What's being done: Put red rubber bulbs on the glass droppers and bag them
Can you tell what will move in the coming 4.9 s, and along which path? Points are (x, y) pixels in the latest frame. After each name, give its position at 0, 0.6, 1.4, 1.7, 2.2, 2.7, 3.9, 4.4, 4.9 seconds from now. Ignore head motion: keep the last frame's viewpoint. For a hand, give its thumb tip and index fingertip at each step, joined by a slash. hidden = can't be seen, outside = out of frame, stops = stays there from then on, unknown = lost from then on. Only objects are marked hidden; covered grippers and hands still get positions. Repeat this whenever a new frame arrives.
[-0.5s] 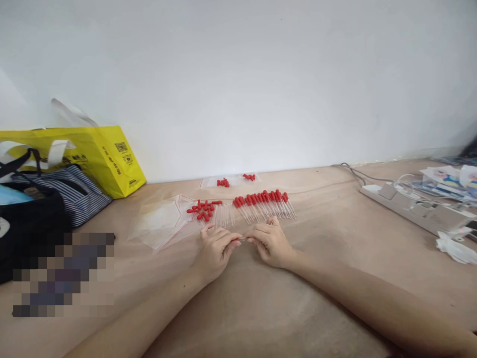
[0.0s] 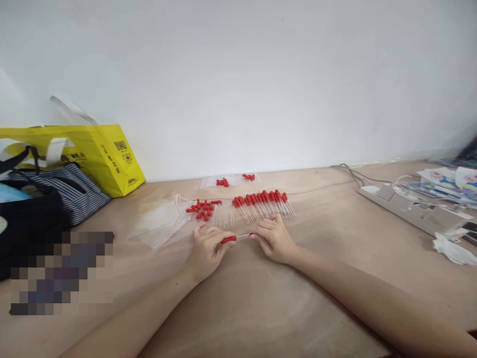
red rubber bulb: (229, 240) (229, 244) (227, 244) (242, 200) hidden hidden hidden hidden hidden
glass dropper tube: (245, 237) (245, 240) (244, 241) (250, 208) hidden hidden hidden hidden hidden
red rubber bulb: hidden hidden hidden hidden hidden (195, 215) (231, 236) (232, 241) (232, 246)
left hand: (234, 241)/(235, 240) (238, 244)/(237, 249) (235, 242)/(237, 240) (204, 220)/(203, 214) (201, 219)/(204, 214) (196, 219)/(199, 217) (231, 238)/(232, 240) (234, 241)/(237, 243) (237, 246)/(238, 249)
right hand: (253, 235)/(250, 238) (250, 238)/(249, 242) (251, 239)/(247, 242) (253, 208)/(251, 209) (251, 208)/(250, 207) (233, 211)/(237, 211) (256, 240)/(246, 237) (255, 242)/(247, 242) (257, 240)/(249, 245)

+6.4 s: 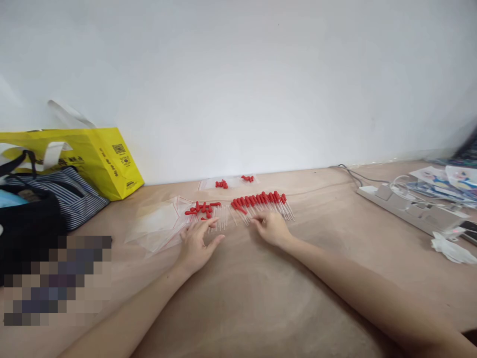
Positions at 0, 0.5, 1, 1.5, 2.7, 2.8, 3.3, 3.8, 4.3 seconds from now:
red rubber bulb: (241, 209) (249, 201) hidden hidden hidden hidden hidden hidden hidden
red rubber bulb: (206, 222) (206, 222) (205, 221) (199, 222) (228, 239) (228, 239) (230, 248) stops
left hand: (222, 235)/(219, 221) (204, 227)/(204, 222) (205, 224)/(208, 221) (200, 223)/(200, 220) (230, 240)/(233, 240) (230, 241)/(234, 241) (235, 246)/(236, 250) (236, 249)/(236, 254) (235, 245)/(235, 250)
right hand: (254, 222)/(252, 223) (254, 207)/(254, 207) (233, 214)/(236, 213) (237, 212)/(238, 211) (253, 239)/(246, 239) (252, 240)/(246, 241) (254, 243)/(245, 247) (248, 246)/(244, 248) (246, 248)/(243, 247)

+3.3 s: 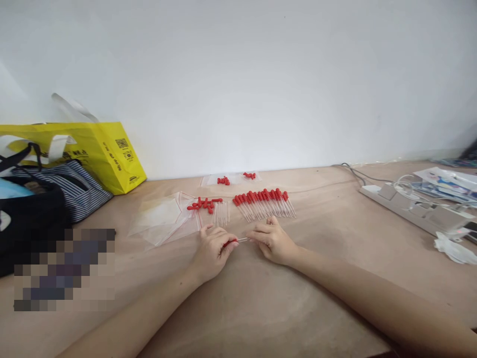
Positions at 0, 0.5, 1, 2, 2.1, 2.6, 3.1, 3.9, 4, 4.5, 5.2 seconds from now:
red rubber bulb: (231, 242) (231, 244) (232, 241) (246, 198) hidden hidden hidden hidden hidden hidden hidden
glass dropper tube: (245, 240) (244, 241) (242, 240) (250, 207) hidden hidden hidden hidden hidden hidden hidden
red rubber bulb: (217, 200) (217, 200) (217, 200) (217, 200) (217, 200) (217, 196) (217, 192) (226, 245) (223, 253) (229, 240) (230, 236)
left hand: (236, 241)/(237, 244) (237, 244)/(237, 249) (236, 240)/(236, 245) (206, 220)/(204, 217) (203, 216)/(201, 212) (214, 198)/(218, 197) (216, 197)/(217, 196) (217, 243)/(234, 254) (222, 244)/(230, 252) (230, 243)/(230, 242) (232, 240)/(236, 241)
right hand: (255, 238)/(246, 242) (249, 241)/(245, 243) (247, 243)/(244, 242) (248, 204)/(250, 206) (244, 204)/(246, 207) (229, 210)/(232, 210) (241, 217)/(244, 217) (257, 236)/(259, 232) (257, 235)/(259, 234) (258, 230)/(253, 230) (252, 239)/(245, 239)

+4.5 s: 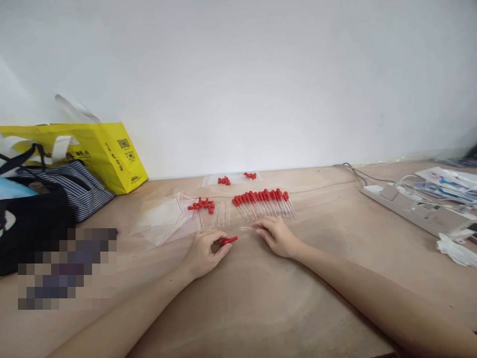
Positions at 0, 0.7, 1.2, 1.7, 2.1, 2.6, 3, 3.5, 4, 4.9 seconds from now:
red rubber bulb: (230, 241) (231, 237) (228, 237) (227, 242) (226, 243) (230, 240) (236, 207) (260, 196) hidden hidden
glass dropper tube: (250, 229) (245, 235) (244, 238) (243, 239) (241, 240) (241, 239) (249, 218) (264, 205) hidden hidden
pile of red rubber bulbs: (203, 205) (203, 205) (203, 205) (203, 205) (203, 205) (203, 205) (203, 205) (203, 205) (203, 205) (206, 217)
left hand: (230, 243)/(230, 242) (233, 241)/(236, 242) (233, 238)/(236, 240) (234, 241)/(235, 246) (234, 243)/(233, 248) (231, 241)/(236, 241) (222, 231)/(221, 213) (218, 232)/(219, 228) (207, 220)/(208, 217) (217, 218)/(216, 218)
right hand: (259, 231)/(253, 230) (252, 239)/(246, 239) (252, 241)/(245, 241) (256, 240)/(244, 242) (246, 239)/(242, 241) (244, 241)/(242, 241) (256, 221)/(254, 224) (261, 203)/(261, 207) (248, 208)/(249, 210) (236, 216)/(241, 218)

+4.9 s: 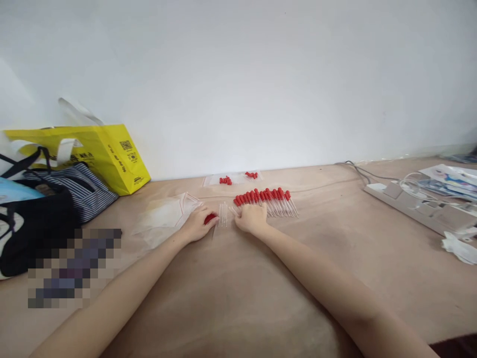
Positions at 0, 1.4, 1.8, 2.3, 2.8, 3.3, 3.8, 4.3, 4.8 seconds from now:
red rubber bulb: hidden hidden hidden hidden (212, 213) (233, 242) (232, 241) (236, 248) (231, 246)
glass dropper tube: hidden (260, 229) (261, 228) (262, 227) (261, 224) (253, 233) (246, 240) stops
left hand: (219, 218)/(218, 218) (211, 241)/(207, 247) (233, 214)/(230, 219) (224, 207)/(218, 210) (220, 216)/(217, 220) (238, 243)/(239, 243) (236, 242)/(238, 244) (240, 248)/(239, 253) (241, 249)/(238, 249)
right hand: (238, 216)/(243, 217) (265, 232)/(270, 238) (266, 232)/(270, 238) (266, 232)/(270, 237) (266, 229)/(269, 234) (261, 237)/(253, 237) (256, 243)/(248, 244) (260, 243)/(250, 248) (250, 244)/(246, 247)

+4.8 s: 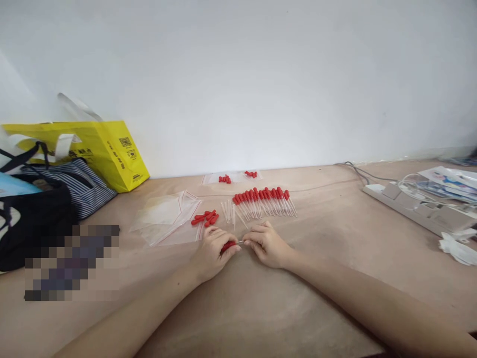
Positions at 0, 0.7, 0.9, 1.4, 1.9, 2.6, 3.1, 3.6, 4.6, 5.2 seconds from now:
red rubber bulb: (229, 245) (231, 243) (231, 242) (265, 195) (265, 193) hidden hidden hidden hidden hidden
glass dropper tube: (243, 242) (245, 241) (245, 240) (270, 205) hidden hidden hidden hidden hidden hidden
red rubber bulb: hidden hidden hidden hidden hidden (214, 217) (232, 243) (230, 235) (228, 239) (229, 242)
glass dropper tube: hidden hidden hidden hidden hidden hidden (252, 223) (248, 232) (244, 239) (245, 240)
left hand: (238, 247)/(235, 248) (234, 245)/(236, 248) (234, 244)/(236, 248) (214, 224)/(213, 217) (212, 222)/(210, 220) (215, 218)/(215, 218) (230, 244)/(234, 238) (231, 238)/(234, 239) (233, 240)/(234, 244) (236, 243)/(235, 247)
right hand: (247, 242)/(243, 246) (249, 242)/(244, 244) (248, 241)/(243, 244) (266, 204)/(266, 202) (262, 199)/(263, 201) (240, 219)/(240, 221) (261, 226)/(258, 228) (261, 235)/(254, 237) (253, 240)/(249, 243) (252, 240)/(248, 244)

